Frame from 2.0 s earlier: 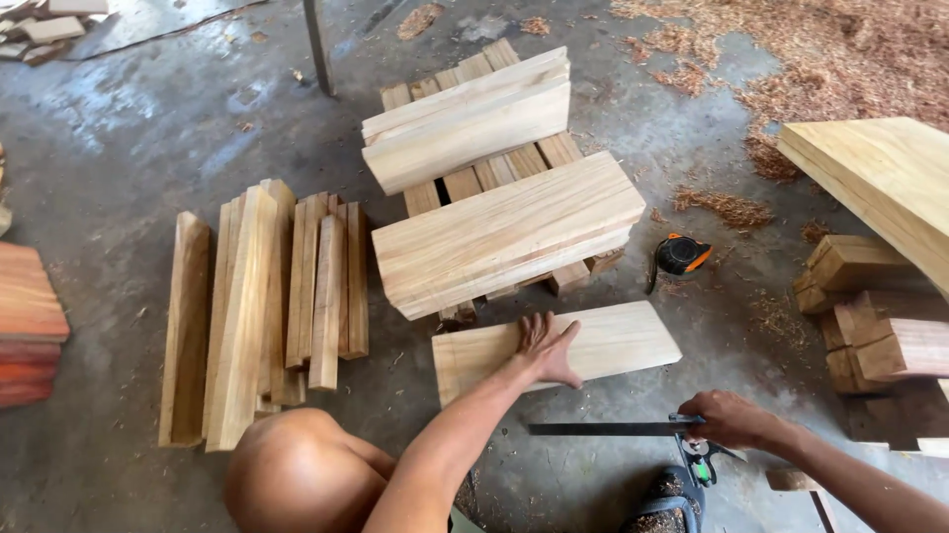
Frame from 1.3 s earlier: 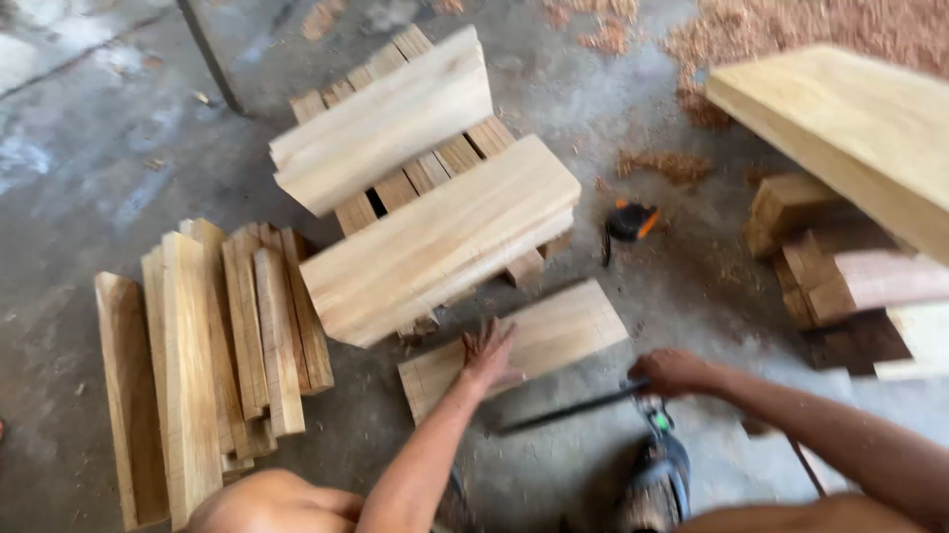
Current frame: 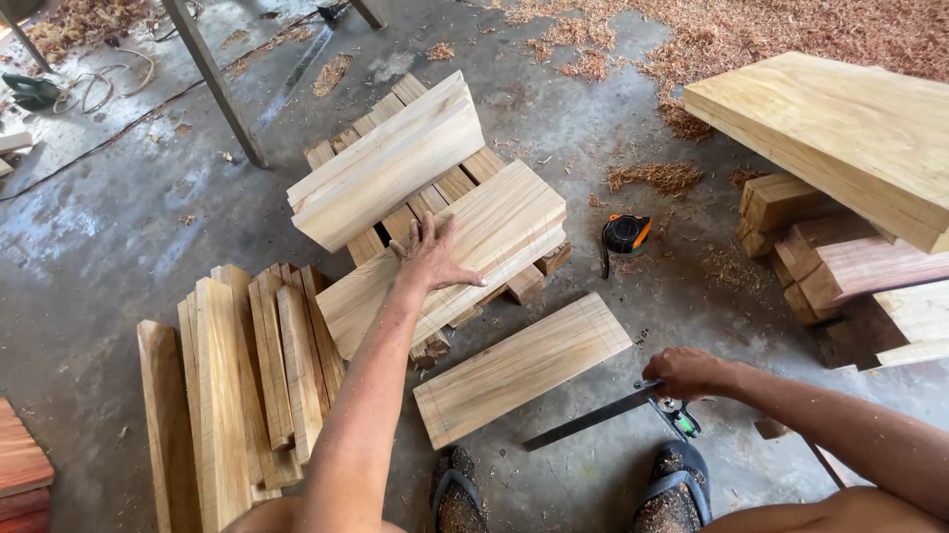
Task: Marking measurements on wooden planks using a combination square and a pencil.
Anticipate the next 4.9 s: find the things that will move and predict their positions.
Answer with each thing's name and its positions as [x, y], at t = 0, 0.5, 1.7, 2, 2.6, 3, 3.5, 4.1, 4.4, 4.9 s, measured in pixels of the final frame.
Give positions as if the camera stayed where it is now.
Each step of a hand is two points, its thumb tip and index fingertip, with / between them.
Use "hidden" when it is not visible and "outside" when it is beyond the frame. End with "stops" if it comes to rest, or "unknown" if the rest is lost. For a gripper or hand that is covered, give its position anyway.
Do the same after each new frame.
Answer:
pale wooden plank: [442, 252] [440, 253] [438, 252] [435, 254] [362, 194] [398, 256] [417, 278] [421, 280] stops
combination square: [630, 404] [631, 405] [627, 406] [625, 408] [624, 407] [623, 422] [623, 409] [600, 357] [574, 242] [516, 236]
light blue pencil: [648, 383] [649, 383] [646, 384] [646, 387] [642, 388] [641, 400] [641, 389] [644, 324] [640, 254] [561, 264]
left hand: [482, 290]/[453, 213] [478, 287]/[455, 216] [478, 292]/[455, 216] [471, 284]/[447, 211] [361, 207]/[352, 180] [366, 265]/[363, 266] [387, 296]/[390, 290] [402, 303]/[433, 313] [399, 300]/[437, 310] [527, 298]/[515, 232]
right hand: [655, 398]/[658, 395] [656, 397]/[660, 396] [654, 398]/[659, 398] [653, 401]/[658, 399] [649, 404]/[649, 397] [651, 412]/[651, 412] [645, 398]/[651, 401] [639, 349]/[622, 339] [614, 258]/[606, 255] [540, 255]/[534, 255]

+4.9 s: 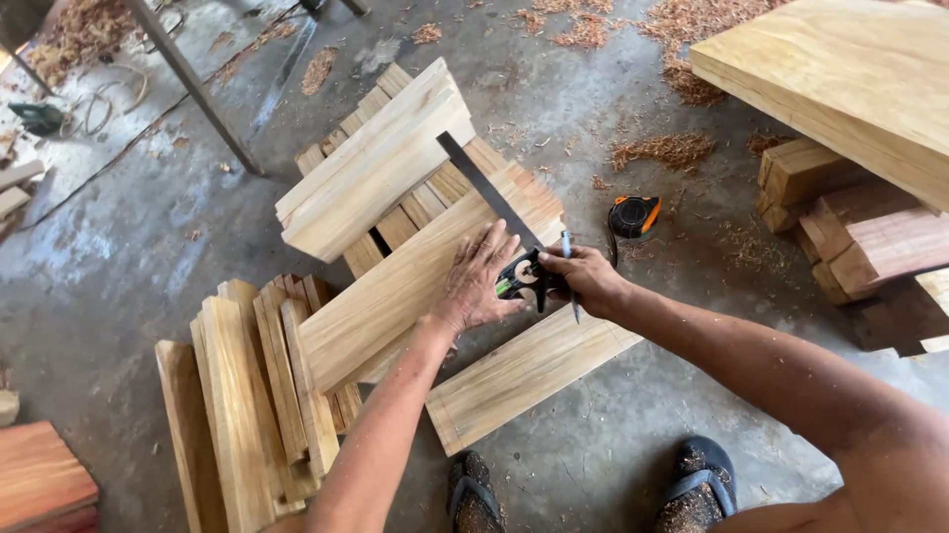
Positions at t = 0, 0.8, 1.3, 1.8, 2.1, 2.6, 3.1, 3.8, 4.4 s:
light blue pencil: [568, 264] [567, 276] [563, 281] [564, 281] [563, 281] [574, 270] [533, 185] [508, 187] [555, 229]
left hand: [530, 306]/[513, 233] [517, 288]/[520, 239] [516, 289]/[520, 239] [518, 288]/[520, 239] [516, 289]/[519, 240] [513, 294]/[520, 244] stops
right hand: [543, 256]/[539, 254] [547, 259]/[535, 252] [550, 258]/[534, 251] [548, 259]/[531, 252] [548, 260]/[533, 252] [557, 251]/[547, 267] [520, 187]/[516, 179] [502, 194]/[496, 186] [553, 241]/[541, 234]

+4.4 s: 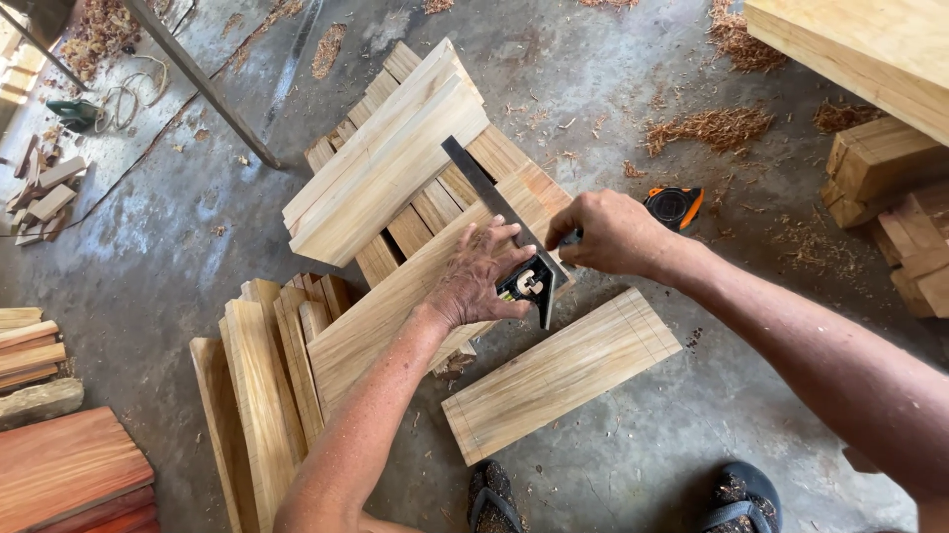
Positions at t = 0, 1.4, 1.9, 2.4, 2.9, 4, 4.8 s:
light blue pencil: [569, 238] [601, 259] [601, 258] [600, 259] [600, 258] [578, 152] [535, 168]
left hand: [532, 316]/[532, 253] [545, 299]/[538, 250] [540, 296]/[533, 257] [540, 297]/[533, 261] [542, 296]/[533, 262] [547, 301]/[548, 240] [548, 301]/[549, 240]
right hand: [567, 253]/[553, 244] [580, 256]/[567, 247] [580, 258]/[566, 244] [578, 257]/[565, 244] [580, 259]/[566, 245] [554, 156]/[545, 148] [525, 176]/[515, 167]

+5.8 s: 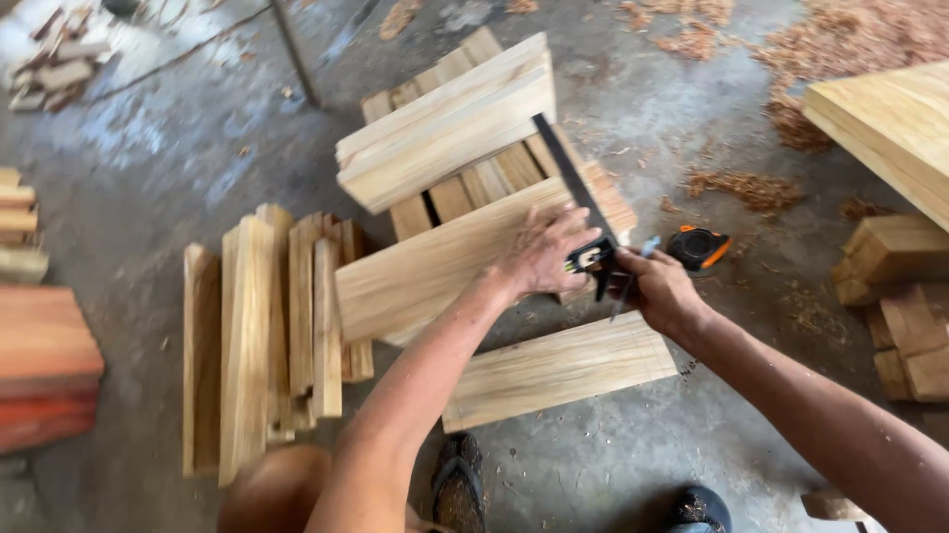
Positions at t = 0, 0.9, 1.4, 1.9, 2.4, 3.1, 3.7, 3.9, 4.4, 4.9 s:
combination square: [590, 218] [366, 224] [412, 308] [429, 303] [413, 286] [404, 286] stops
light blue pencil: [638, 264] [465, 244] [493, 303] [510, 315] [487, 307] [481, 308] stops
left hand: [588, 285]/[596, 231] [387, 230]/[373, 213] [441, 319]/[447, 317] [525, 399]/[518, 378] [471, 302]/[458, 260] stops
right hand: [618, 251]/[608, 252] [437, 269]/[445, 247] [478, 326]/[477, 297] [499, 322]/[483, 293] [488, 315]/[464, 291] [481, 320]/[458, 291] stops

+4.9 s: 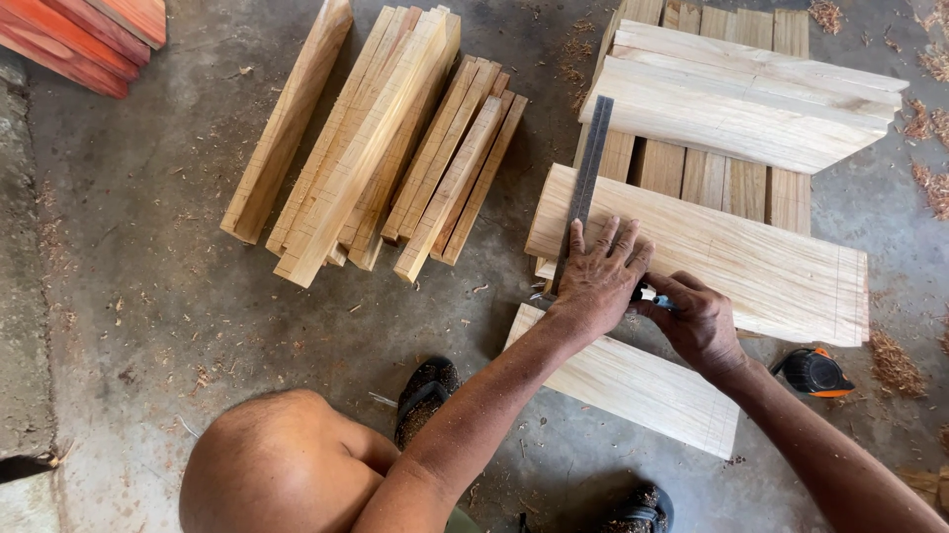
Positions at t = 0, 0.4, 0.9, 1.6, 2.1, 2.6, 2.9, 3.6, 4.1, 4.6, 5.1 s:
combination square: [578, 218] [578, 218] [578, 225] [577, 181] [570, 230] [575, 225] [582, 192] [578, 224] [579, 218] [568, 211] [565, 208]
light blue pencil: [658, 301] [663, 300] [643, 202] [551, 212] [559, 180] [585, 130] [554, 229] [637, 130] [650, 300] [640, 304] [637, 301]
left hand: [627, 293]/[650, 242] [620, 287]/[652, 244] [608, 288]/[654, 245] [625, 288]/[632, 279] [625, 289]/[648, 244] [622, 294]/[648, 256] [637, 291]/[648, 254] [617, 292]/[650, 252] [610, 278]/[644, 228] [609, 291]/[635, 236] [612, 290]/[634, 235]
right hand: [634, 311]/[642, 271] [639, 308]/[645, 273] [634, 173]/[618, 191] [540, 228]/[559, 221] [549, 199]/[564, 193] [574, 144]/[584, 141] [547, 241]/[556, 236] [626, 130]/[628, 134] [632, 316]/[642, 275] [620, 310]/[629, 274] [619, 309]/[628, 275]

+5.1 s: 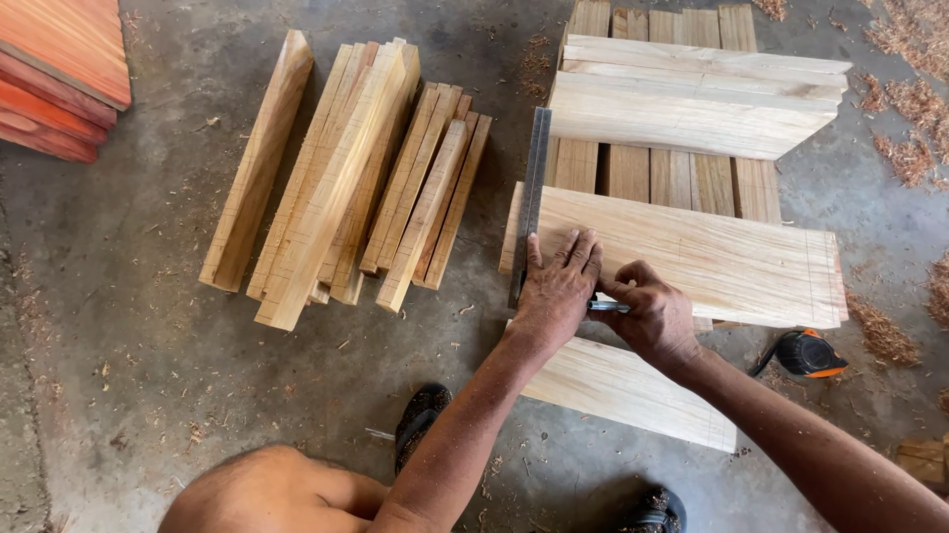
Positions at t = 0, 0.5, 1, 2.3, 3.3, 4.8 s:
combination square: [528, 222] [530, 222] [529, 221] [531, 247] [536, 232] outside
light blue pencil: [608, 306] [611, 306] [610, 307] [513, 226] [506, 233] hidden
left hand: [583, 297]/[598, 242] [581, 296]/[600, 243] [583, 294]/[599, 241] [578, 291]/[592, 262] [583, 298]/[584, 288] outside
right hand: [591, 316]/[596, 281] [593, 315]/[596, 281] [596, 316]/[597, 281] [503, 241]/[518, 235] [501, 243]/[504, 233] unknown

